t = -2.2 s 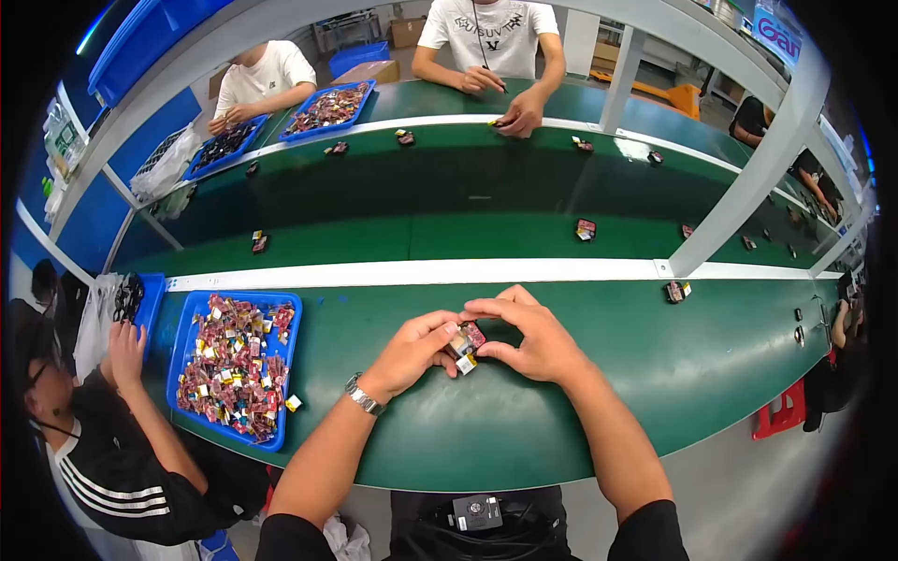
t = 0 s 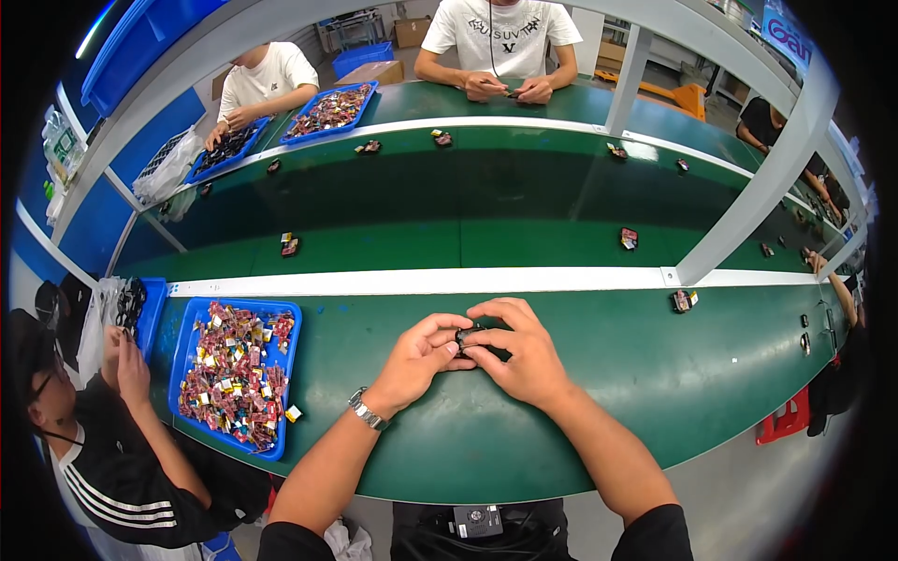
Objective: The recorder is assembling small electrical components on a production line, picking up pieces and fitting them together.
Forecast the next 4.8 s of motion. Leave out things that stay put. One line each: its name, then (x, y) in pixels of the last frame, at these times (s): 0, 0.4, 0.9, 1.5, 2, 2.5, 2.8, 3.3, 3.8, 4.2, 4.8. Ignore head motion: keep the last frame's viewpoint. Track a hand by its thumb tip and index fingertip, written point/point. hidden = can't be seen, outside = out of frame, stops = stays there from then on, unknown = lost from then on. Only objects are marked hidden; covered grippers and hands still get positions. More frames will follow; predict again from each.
small black casing with red circuit board and battery: (467, 341) (469, 342) (465, 342) (463, 342) (460, 337) (459, 337) (461, 338) (460, 333) (526, 265) (552, 254) (587, 240)
left hand: (457, 343)/(468, 322) (454, 340)/(466, 324) (448, 340)/(456, 326) (448, 342)/(456, 325) (448, 338)/(459, 320) (447, 337)/(461, 321) (447, 337)/(460, 320) (443, 336)/(453, 318) (453, 332)/(459, 313) (432, 322)/(432, 322) (386, 296)/(382, 321)
right hand: (475, 350)/(470, 341) (471, 353)/(465, 342) (465, 359)/(457, 344) (467, 358)/(456, 343) (474, 349)/(469, 337) (474, 349)/(466, 334) (472, 343)/(465, 335) (461, 348)/(461, 331) (509, 275)/(515, 253) (483, 249)/(496, 220) (389, 255)/(408, 230)

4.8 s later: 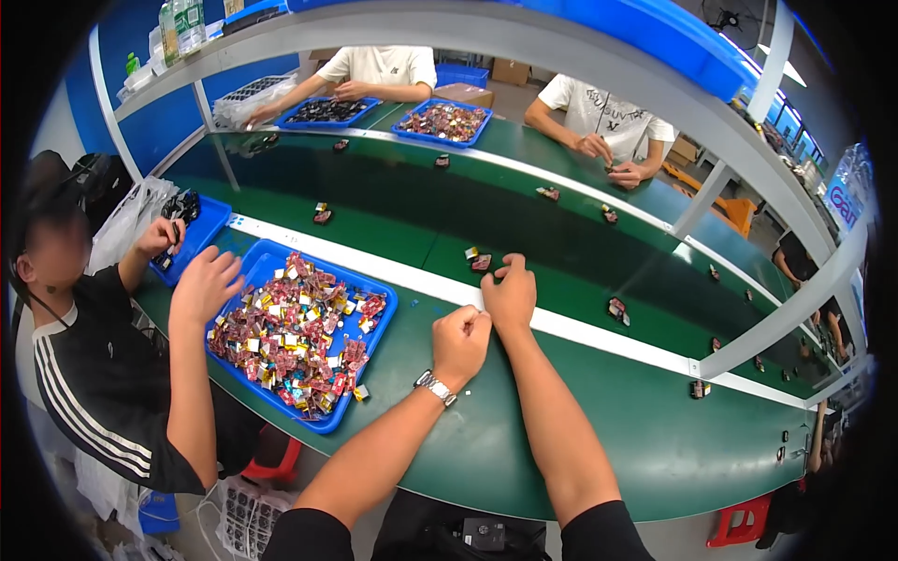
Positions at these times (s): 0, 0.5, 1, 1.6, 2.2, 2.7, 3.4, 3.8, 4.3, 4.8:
small black casing with red circuit board and battery: (480, 261) (498, 266) (527, 276) (579, 390) (582, 381) (586, 380) (588, 380) (590, 379) stops
left hand: (485, 313)/(473, 333) (491, 314)/(476, 334) (487, 312)/(473, 331) (529, 368)/(535, 377) (524, 376)/(535, 363) (528, 388)/(540, 365) (525, 372)/(532, 360) stops
right hand: (482, 277)/(505, 262) (485, 273)/(509, 265) (508, 281)/(533, 264) (547, 394)/(554, 340) (537, 396)/(538, 383) (538, 389)/(538, 380) stops

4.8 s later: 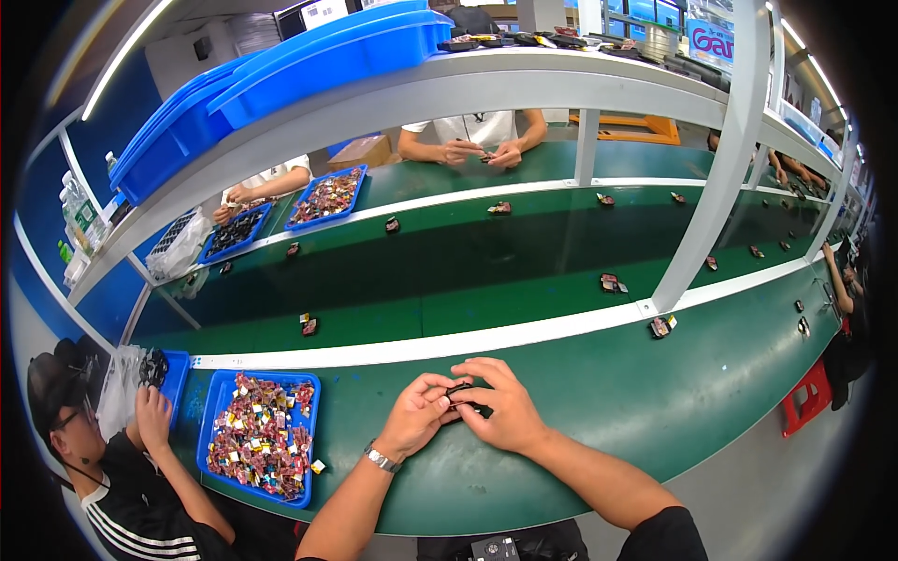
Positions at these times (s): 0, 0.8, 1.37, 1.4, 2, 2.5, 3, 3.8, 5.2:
small black casing with red circuit board and battery: (462, 394) (459, 398) (460, 393) (460, 393) (461, 385) (462, 387) (465, 385) (459, 392) (551, 288)
left hand: (446, 398)/(451, 383) (442, 399)/(446, 388) (442, 391)/(448, 378) (442, 392)/(449, 379) (446, 389)/(451, 376) (448, 388)/(453, 375) (450, 389)/(455, 376) (450, 392)/(453, 377) (433, 373)/(429, 370)
right hand: (464, 407)/(457, 397) (463, 409)/(454, 399) (469, 401)/(457, 386) (468, 401)/(456, 387) (469, 398)/(459, 385) (471, 397)/(462, 384) (466, 395)/(461, 380) (462, 390)/(463, 375) (393, 326)/(413, 300)

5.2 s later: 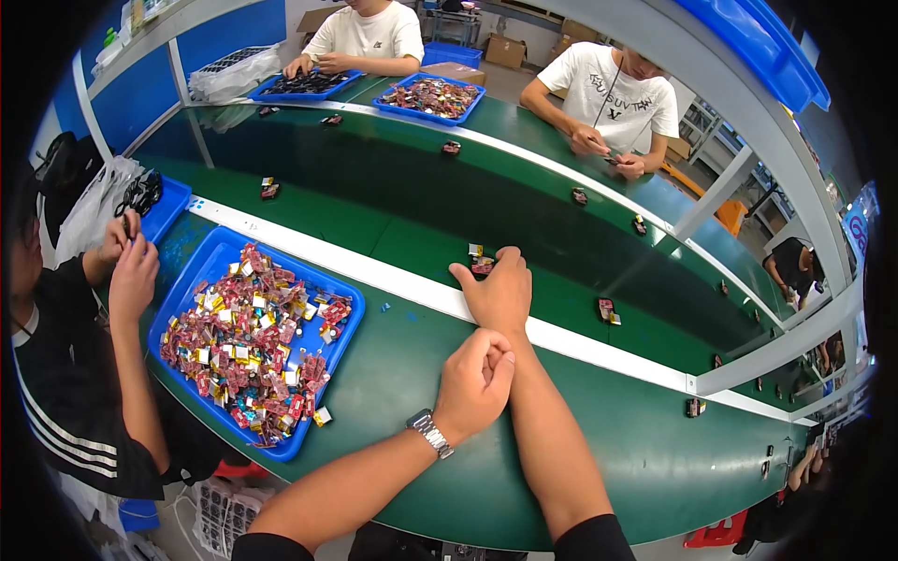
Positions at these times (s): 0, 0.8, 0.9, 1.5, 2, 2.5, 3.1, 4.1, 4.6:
small black casing with red circuit board and battery: (481, 264) (555, 419) (553, 409) (559, 395) (564, 399) stops
left hand: (513, 356)/(510, 351) (525, 381)/(538, 389) (523, 381)/(537, 378) (516, 378)/(529, 364) (521, 384)/(533, 372) (520, 390)/(534, 371) (518, 393)/(532, 373) (511, 381)/(523, 369) (510, 381)/(521, 367)
right hand: (468, 273)/(503, 257) (534, 424)/(553, 370) (542, 415)/(563, 369) (536, 403)/(539, 382) (535, 404)/(545, 397) (535, 403)/(537, 394) (529, 409)/(532, 399) (522, 405)/(527, 389) (525, 403)/(528, 389)

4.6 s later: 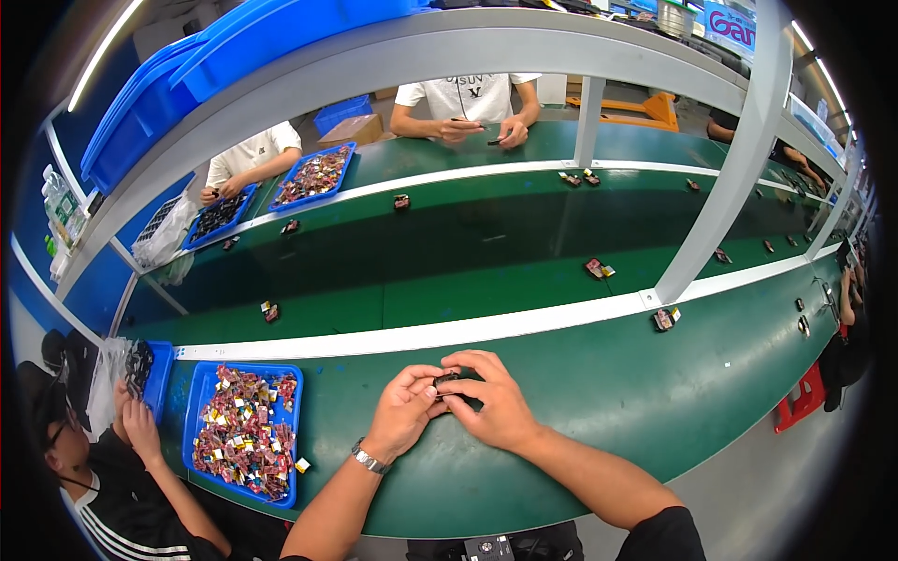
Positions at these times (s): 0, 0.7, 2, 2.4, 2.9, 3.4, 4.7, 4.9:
left hand: (432, 387)/(440, 371) (435, 383)/(440, 367) (438, 385)/(446, 369) (438, 386)/(441, 372) (439, 389)/(440, 370) (442, 391)/(445, 370) (445, 393)/(450, 386) (446, 395)/(448, 391)
right hand: (451, 400)/(443, 388) (459, 389)/(451, 381) (458, 386)/(452, 379) (454, 389)/(451, 380) (455, 385)/(454, 376) (456, 390)/(455, 382) (463, 395)/(461, 386) (464, 399)/(463, 390)

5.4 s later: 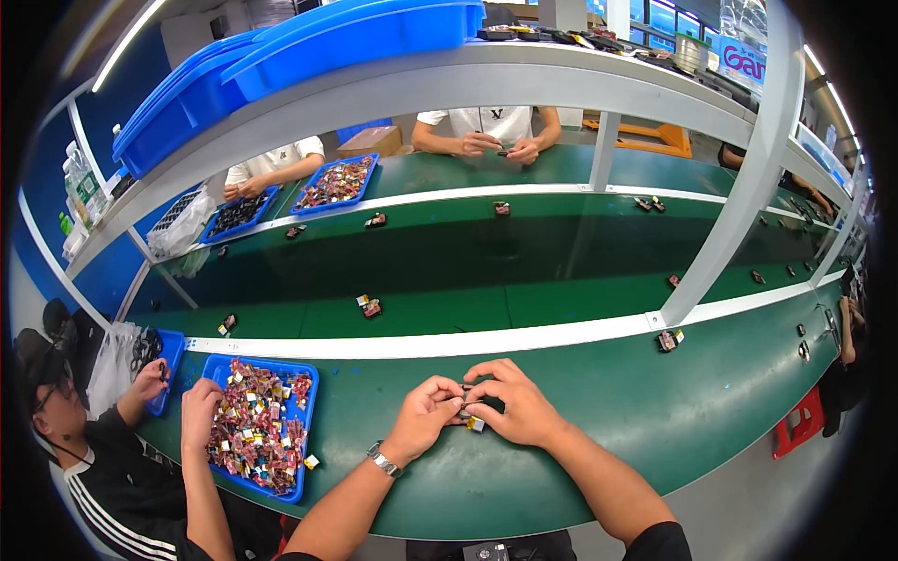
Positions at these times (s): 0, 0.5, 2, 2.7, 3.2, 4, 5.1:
right hand: (472, 411)/(474, 402) (470, 405)/(466, 396) (463, 409)/(456, 393) (470, 403)/(468, 392) (466, 399)/(467, 391) (470, 399)/(468, 391) (469, 400)/(464, 386)

